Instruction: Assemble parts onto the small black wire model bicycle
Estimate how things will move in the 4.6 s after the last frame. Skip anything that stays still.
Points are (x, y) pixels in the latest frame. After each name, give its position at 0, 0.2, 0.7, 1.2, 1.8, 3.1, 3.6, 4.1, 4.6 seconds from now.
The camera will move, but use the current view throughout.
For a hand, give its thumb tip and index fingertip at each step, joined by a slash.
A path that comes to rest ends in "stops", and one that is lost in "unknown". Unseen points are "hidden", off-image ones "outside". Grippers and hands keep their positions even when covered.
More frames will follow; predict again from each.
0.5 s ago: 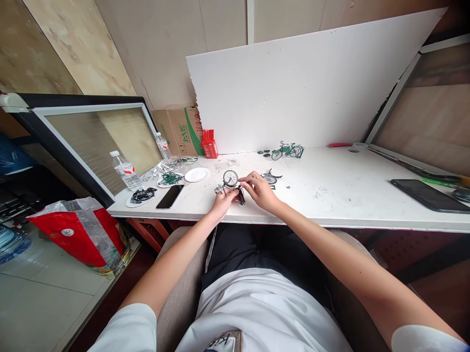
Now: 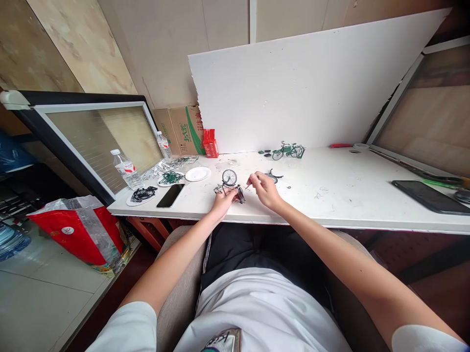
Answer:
right hand: (252, 176)/(248, 186) (260, 168)/(258, 179) (263, 183)/(262, 183) (261, 183)/(262, 185) (254, 182)/(253, 182) (245, 193)/(242, 193) (244, 191)/(240, 191) (248, 179)/(239, 177) (246, 182)/(243, 183)

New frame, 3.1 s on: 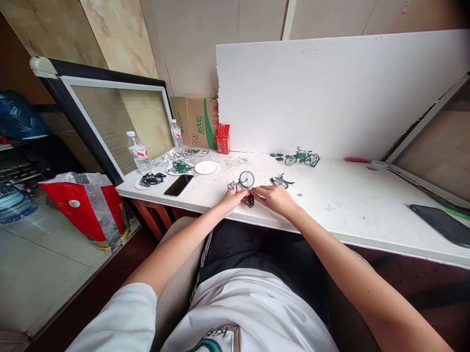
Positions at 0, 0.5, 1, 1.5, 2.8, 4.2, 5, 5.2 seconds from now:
right hand: (255, 194)/(251, 193) (254, 192)/(250, 191) (263, 180)/(253, 176) (260, 183)/(256, 183) (253, 188)/(253, 188) (254, 189)/(250, 187) (253, 189)/(246, 186) (252, 190)/(245, 188)

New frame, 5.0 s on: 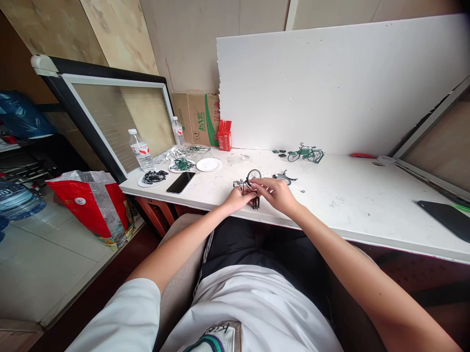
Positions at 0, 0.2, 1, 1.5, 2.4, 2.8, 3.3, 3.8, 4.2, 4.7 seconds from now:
right hand: (255, 186)/(248, 183) (254, 187)/(247, 185) (257, 184)/(255, 185) (257, 184)/(255, 185) (256, 186)/(253, 186) (253, 190)/(258, 196) (254, 189)/(259, 196) (255, 188)/(252, 184) (256, 186)/(251, 180) (259, 184)/(253, 181)

